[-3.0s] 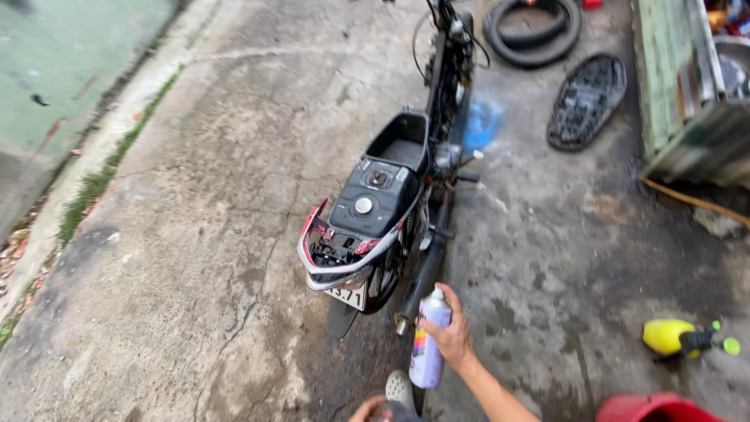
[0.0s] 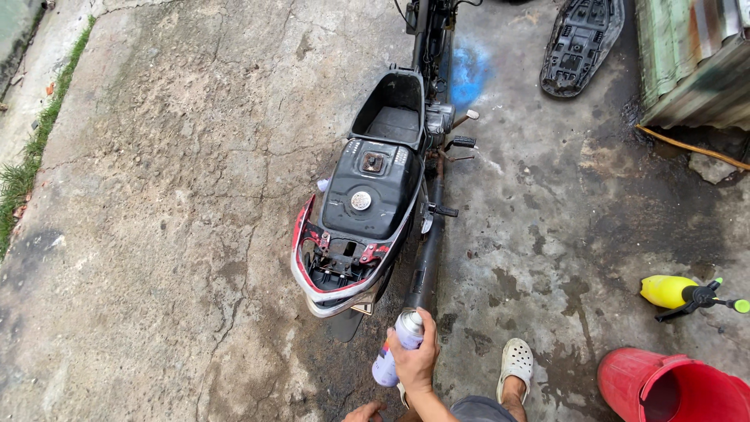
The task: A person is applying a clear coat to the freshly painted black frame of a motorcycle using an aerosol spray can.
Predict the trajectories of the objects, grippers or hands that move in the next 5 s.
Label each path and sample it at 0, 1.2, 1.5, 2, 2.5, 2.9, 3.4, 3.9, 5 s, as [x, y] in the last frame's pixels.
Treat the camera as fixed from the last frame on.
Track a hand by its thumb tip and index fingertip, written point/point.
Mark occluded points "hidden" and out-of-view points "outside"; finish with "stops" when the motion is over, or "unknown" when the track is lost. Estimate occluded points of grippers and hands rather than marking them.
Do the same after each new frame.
lavender aerosol spray can: [397, 348] [327, 359] [297, 360] [267, 344] [270, 333] [257, 296] [245, 260] [254, 223] [264, 179]
left hand: [389, 417]/[388, 404] [353, 414]/[355, 401] [335, 400]/[337, 387] [264, 369]/[272, 359] [262, 351]/[271, 340] [231, 297]/[246, 292] [209, 259]/[219, 256] [227, 237]/[239, 236] [251, 177]/[261, 181]
right hand: [391, 331]/[419, 311] [310, 368]/[324, 342] [284, 370]/[286, 349] [256, 341]/[263, 329] [263, 323]/[279, 315] [255, 284]/[265, 287] [243, 248]/[253, 250] [252, 215]/[262, 215] [260, 169]/[278, 174]

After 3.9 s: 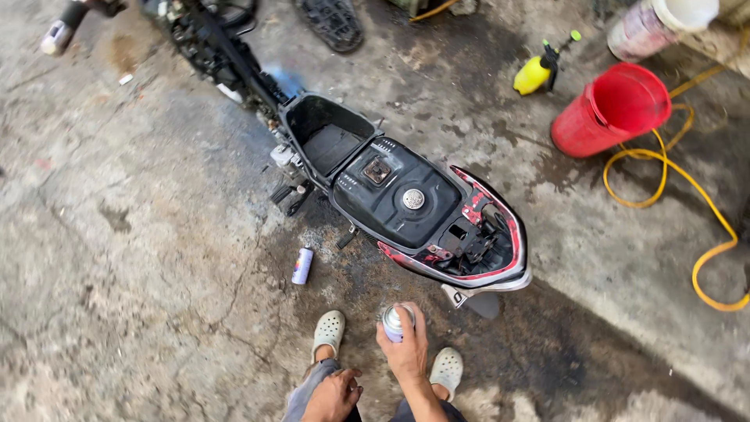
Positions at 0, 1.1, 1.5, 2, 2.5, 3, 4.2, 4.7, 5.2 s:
lavender aerosol spray can: [396, 324] [351, 287] [352, 271] [353, 276] [369, 299] [405, 298] [467, 323] [487, 301] [502, 300]
left hand: [360, 388]/[361, 374] [304, 323]/[313, 316] [352, 213]/[362, 218] [393, 210]/[403, 211] [394, 210]/[401, 212] [406, 221]/[415, 223] [410, 218]/[420, 220] [415, 216]/[423, 218] [409, 223]/[416, 224]
right hand: [381, 324]/[395, 307] [334, 286]/[355, 267] [343, 266]/[372, 254] [346, 269]/[372, 256] [370, 278]/[403, 270] [396, 298]/[424, 275] [443, 288]/[469, 260] [456, 276]/[476, 244] [477, 271]/[494, 239]

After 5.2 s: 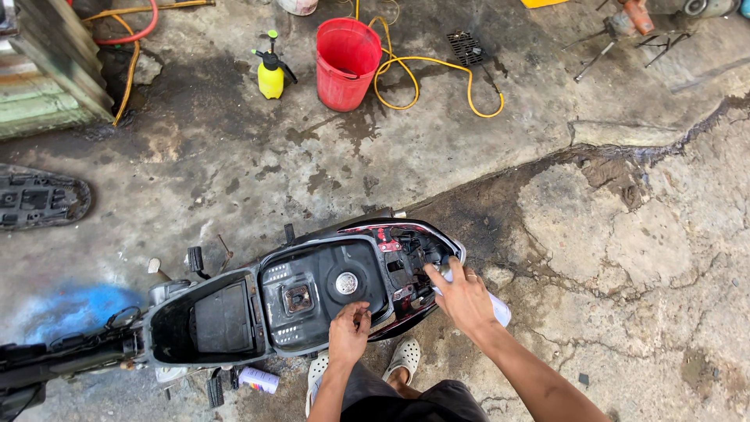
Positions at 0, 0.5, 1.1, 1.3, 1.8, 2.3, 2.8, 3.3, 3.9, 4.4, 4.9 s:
lavender aerosol spray can: [476, 295] [408, 304] [394, 298] [390, 293] [357, 301] [331, 302] [369, 301] [392, 309] [403, 339] [398, 302] [383, 392]
left hand: [365, 313]/[368, 307] [342, 324]/[346, 314] [324, 327]/[327, 318] [320, 325]/[324, 316] [305, 330]/[308, 322] [294, 338]/[297, 330] [298, 341]/[302, 331] [323, 339]/[329, 328] [311, 337]/[315, 328] [305, 347]/[310, 337] [305, 353]/[309, 343]
right hand: [441, 293]/[428, 265] [394, 283]/[416, 260] [390, 272]/[416, 260] [391, 266]/[422, 256] [350, 276]/[368, 260] [330, 274]/[356, 260] [373, 274]/[404, 265] [377, 288]/[392, 264] [379, 322]/[378, 285] [371, 295]/[367, 260] [363, 372]/[369, 342]

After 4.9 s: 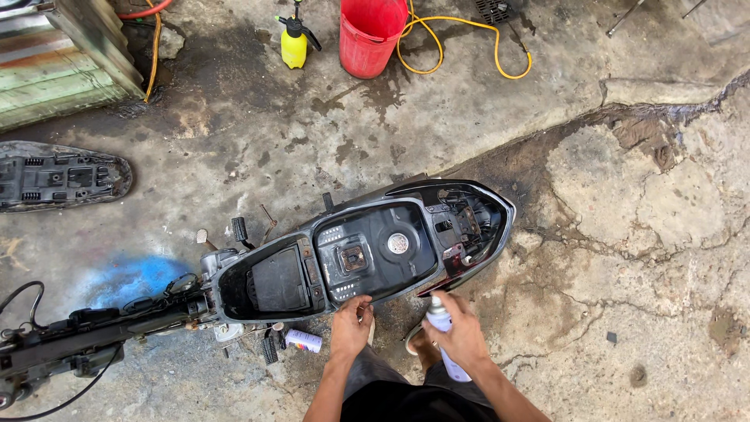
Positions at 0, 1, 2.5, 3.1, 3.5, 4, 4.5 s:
lavender aerosol spray can: [448, 340] [411, 370] [389, 368] [364, 328] [318, 323] [304, 314] [306, 326]
left hand: [368, 308]/[371, 299] [346, 356]/[346, 344] [312, 358]/[318, 347] [310, 352]/[316, 340] [265, 317]/[267, 308] [265, 294]/[261, 299] [261, 290]/[258, 299]
right hand: [427, 323]/[431, 295] [388, 357]/[398, 330] [372, 350]/[388, 328] [336, 330]/[325, 309] [302, 318]/[307, 292] [290, 309]/[297, 288] [288, 311]/[302, 289]

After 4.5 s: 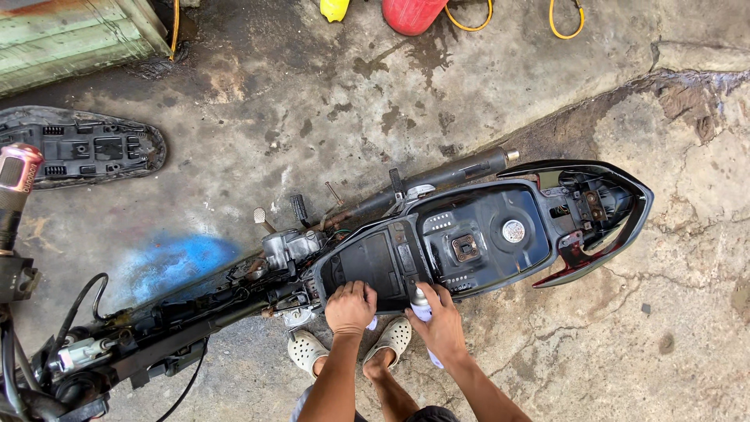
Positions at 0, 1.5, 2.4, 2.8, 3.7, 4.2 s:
lavender aerosol spray can: [430, 327] [429, 335] [461, 345] [504, 320] [562, 366] [595, 347]
left hand: [366, 285]/[361, 294] [351, 368]/[350, 367] [354, 367]/[351, 366] [383, 379]/[379, 375] [477, 387]/[469, 383] [493, 386]/[486, 382]
right hand: [407, 309]/[418, 285] [412, 329]/[420, 301] [439, 327]/[447, 298] [479, 301]/[497, 274] [546, 343]/[565, 320] [582, 326]/[598, 301]

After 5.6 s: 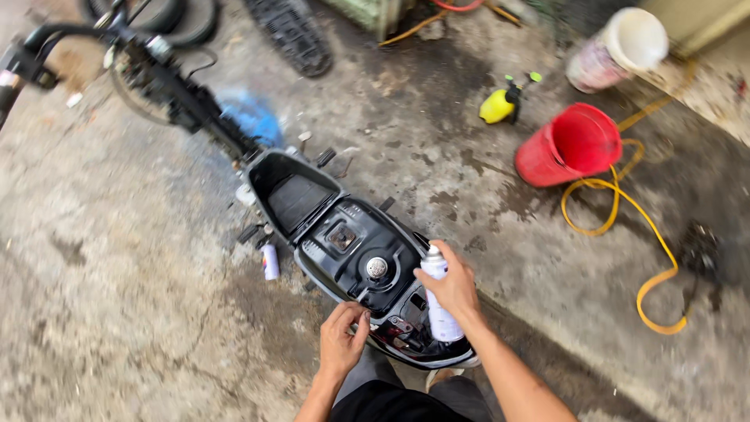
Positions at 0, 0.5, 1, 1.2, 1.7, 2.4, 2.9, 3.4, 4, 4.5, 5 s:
lavender aerosol spray can: [441, 295] [469, 256] [430, 228] [425, 230] [387, 222] [393, 236] [377, 218] [332, 200] [379, 186] [413, 193] [398, 198]
left hand: [366, 312]/[369, 316] [427, 365]/[426, 364] [421, 302]/[421, 301] [416, 291]/[417, 289] [440, 282]/[440, 281] [444, 311]/[446, 309] [424, 287]/[426, 285] [393, 245]/[394, 244] [413, 177]/[382, 219] [439, 179]/[415, 193] [481, 229]/[455, 240]
right hand: [419, 272]/[429, 247] [439, 251]/[431, 222] [408, 234]/[393, 211] [422, 247]/[398, 236] [394, 237]/[365, 240] [390, 263]/[361, 271] [374, 241]/[345, 245] [329, 226]/[299, 231] [359, 199]/[335, 195] [400, 206]/[373, 202] [380, 210]/[363, 197]

